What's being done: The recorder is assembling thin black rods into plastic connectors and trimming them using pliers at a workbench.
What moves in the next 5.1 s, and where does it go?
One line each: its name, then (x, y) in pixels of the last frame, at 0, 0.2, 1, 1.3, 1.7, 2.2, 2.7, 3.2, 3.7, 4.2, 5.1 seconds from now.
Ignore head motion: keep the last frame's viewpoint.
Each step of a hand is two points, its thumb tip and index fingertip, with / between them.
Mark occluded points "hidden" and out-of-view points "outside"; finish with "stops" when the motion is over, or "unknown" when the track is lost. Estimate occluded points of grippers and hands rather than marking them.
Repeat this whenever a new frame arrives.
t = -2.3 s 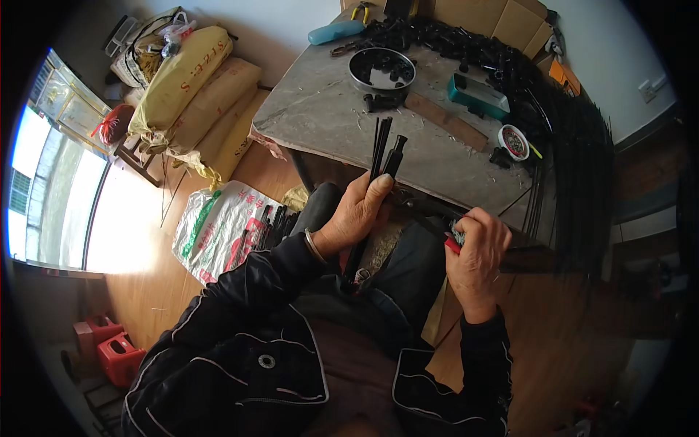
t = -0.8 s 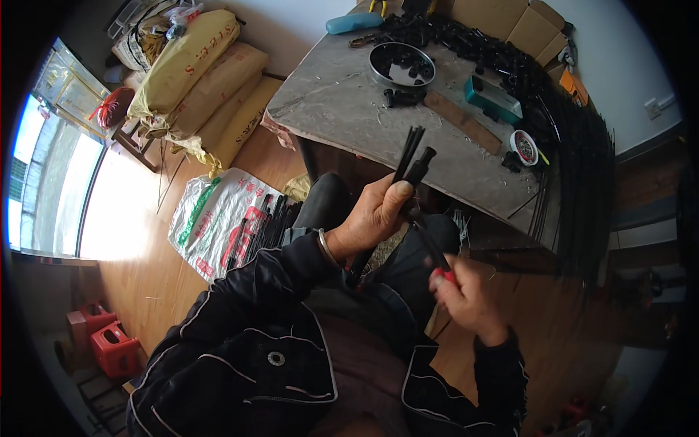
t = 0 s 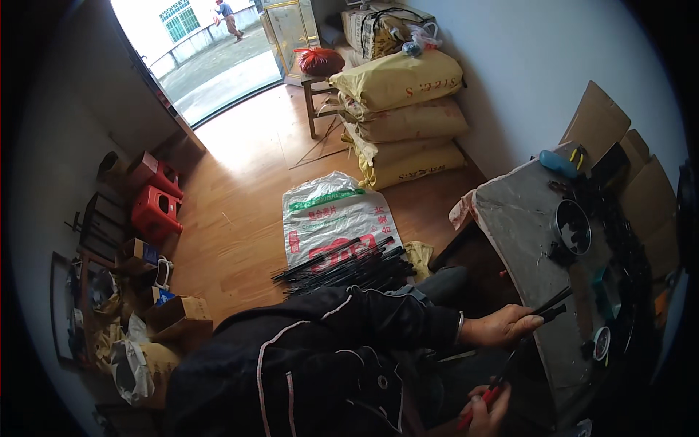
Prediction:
bundle of thin black rods with connector: (530, 318) (535, 316) (513, 324) (513, 323) (515, 332) (515, 331) (518, 329) (514, 329) (515, 332) (513, 330) (516, 336)
red-handled cutting pliers: (491, 390) (504, 391) (498, 384) (501, 383) (521, 379) (539, 377) (523, 379) (521, 384) (501, 387) (510, 381) (506, 390)
left hand: (540, 318)/(527, 334) (531, 321)/(523, 329) (538, 313)/(526, 333) (538, 311)/(521, 331) (541, 322)/(530, 338) (542, 315)/(524, 337) (540, 320)/(519, 343) (537, 335)/(526, 338) (537, 341)/(524, 342) (537, 320)/(526, 333) (539, 336)/(527, 345)
right hand: (475, 397)/(479, 390) (493, 394)/(511, 378) (492, 388)/(473, 397) (497, 390)/(478, 400) (514, 401)/(523, 397) (540, 395)/(552, 393) (518, 393)/(534, 392) (515, 399)/(532, 396) (488, 392)/(504, 396) (494, 398)/(509, 383) (489, 412)/(488, 401)

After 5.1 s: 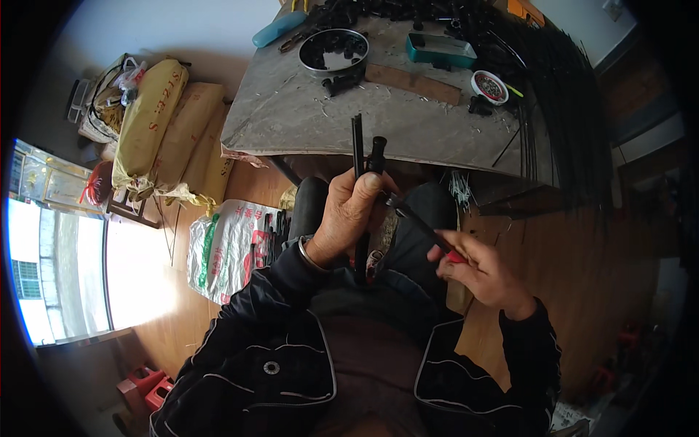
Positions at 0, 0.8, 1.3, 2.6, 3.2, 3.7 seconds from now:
bundle of thin black rods with connector: (364, 201) (375, 206) (379, 204) (364, 184) (368, 171) (373, 176)
red-handled cutting pliers: (435, 238) (439, 263) (425, 267) (488, 173) (484, 78) (507, 70)
left hand: (381, 177)/(394, 188) (394, 184)/(402, 197) (388, 173)/(403, 195) (367, 143)/(393, 181) (365, 136)/(390, 176) (378, 141)/(400, 173)
right hand: (442, 274)/(432, 263) (464, 289)/(455, 297) (428, 282)/(404, 295) (478, 171)/(483, 164) (485, 85)/(491, 82) (495, 79)/(498, 85)

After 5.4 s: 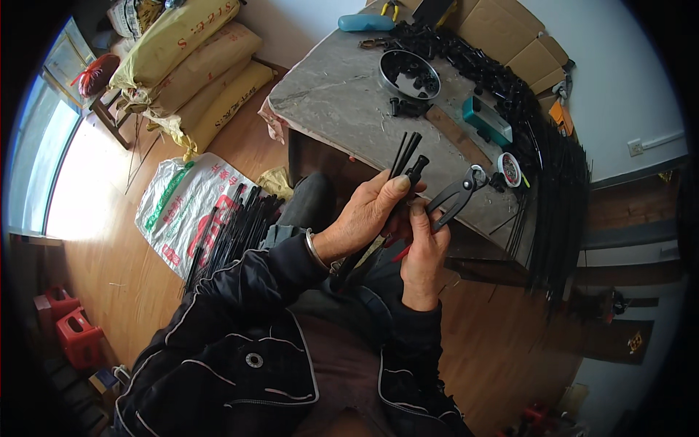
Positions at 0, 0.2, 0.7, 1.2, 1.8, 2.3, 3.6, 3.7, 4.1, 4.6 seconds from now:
bundle of thin black rods with connector: (382, 212) (382, 213) (383, 214) (386, 210) (399, 214) hidden (401, 221) (402, 221) stops
red-handled cutting pliers: (437, 213) (435, 213) (439, 219) (447, 221) (422, 287) (449, 283) (430, 270) (429, 276) (430, 285) (430, 283)
left hand: (404, 179)/(418, 192) (404, 179)/(420, 191) (406, 179)/(422, 191) (407, 174)/(423, 209) (423, 185)/(426, 228) unknown
right hand: (421, 201)/(406, 207) (421, 202)/(407, 205) (421, 205)/(410, 210) (427, 220)/(420, 220) (409, 287)/(400, 285) (436, 288)/(426, 272) (422, 274)/(423, 267) (419, 279)/(417, 276) (418, 284)/(409, 283) (416, 276)/(415, 280)

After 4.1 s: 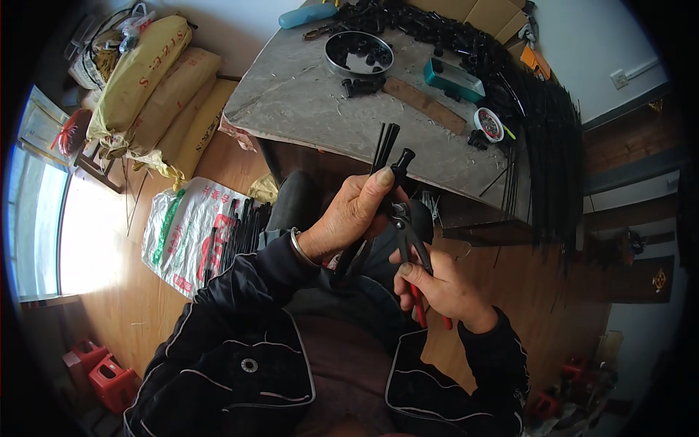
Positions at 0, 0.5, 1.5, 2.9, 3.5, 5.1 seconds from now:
bundle of thin black rods with connector: (369, 204) (369, 207) (378, 210) (375, 205) (368, 204) (315, 141)
red-handled cutting pliers: (417, 262) (418, 260) (429, 263) (417, 261) (412, 254) (437, 144)
right hand: (403, 263)/(396, 264) (401, 255)/(402, 260) (409, 263)/(407, 265) (399, 259)/(397, 259) (396, 252)/(395, 252) (371, 213)/(373, 205)

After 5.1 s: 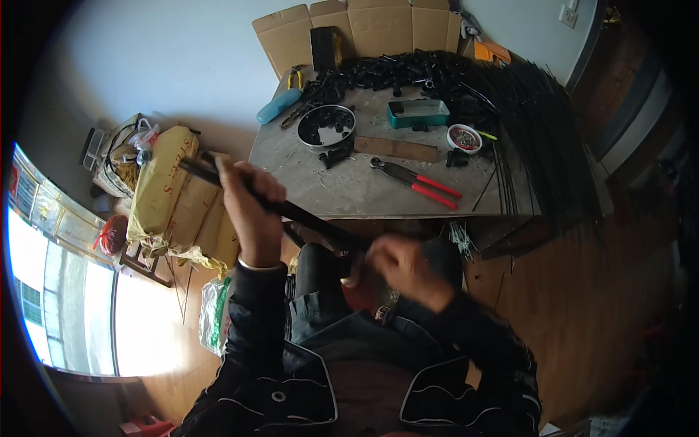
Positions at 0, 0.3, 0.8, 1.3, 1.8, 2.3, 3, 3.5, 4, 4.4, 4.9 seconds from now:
bundle of thin black rods with connector: (300, 216) (419, 268) (389, 262) (375, 273) (377, 260) (371, 263) (371, 252) (370, 251) (371, 260) stops
left hand: (234, 161)/(261, 179) (312, 234)/(346, 242) (405, 256)/(403, 238) (376, 240)/(372, 245) (381, 229)/(382, 240) (359, 159)/(361, 162) (352, 136)/(350, 130) (377, 195)/(382, 203) (369, 197)/(379, 209) stops
right hand: (373, 261)/(374, 254) (478, 263)/(465, 258) (371, 266)/(378, 259) (376, 255)/(381, 253) (382, 248)/(386, 247) (373, 247)/(372, 243) (372, 242)/(370, 238) stops

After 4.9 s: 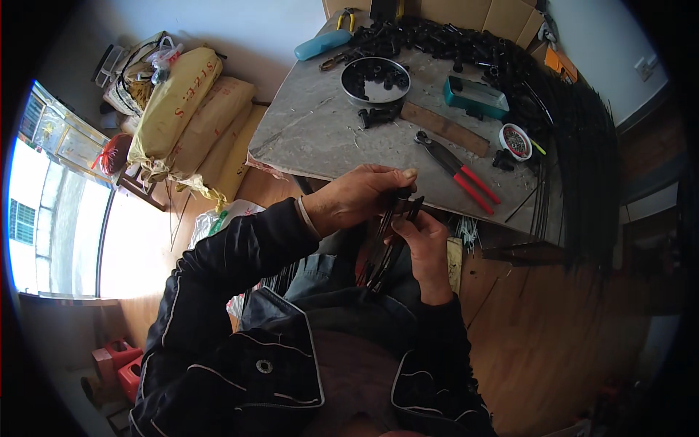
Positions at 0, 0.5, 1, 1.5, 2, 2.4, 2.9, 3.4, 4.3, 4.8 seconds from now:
bundle of thin black rods with connector: (389, 244) (384, 244) (388, 244) (394, 244) (398, 245) (400, 252) (400, 247) (401, 250) (388, 252) (388, 255)
small black plastic connector: (402, 192) (399, 192) (401, 190) (404, 187) (413, 205) (416, 219) (419, 203) (423, 204) (396, 205) (394, 206)
left hand: (408, 171)/(411, 186) (408, 171)/(411, 189) (411, 188)/(415, 187) (407, 197)/(415, 188) (411, 203)/(424, 195) (413, 223)/(428, 222) (415, 196)/(427, 194) (419, 203)/(434, 197) (394, 218)/(405, 203) (393, 219)/(405, 205)
right hand: (393, 219)/(391, 217) (389, 218)/(388, 215) (393, 216)/(392, 216) (403, 216)/(397, 214) (401, 221)/(395, 222) (395, 238)/(394, 242) (399, 227)/(401, 232) (397, 233)/(399, 239) (393, 231)/(391, 229) (396, 235)/(394, 235)

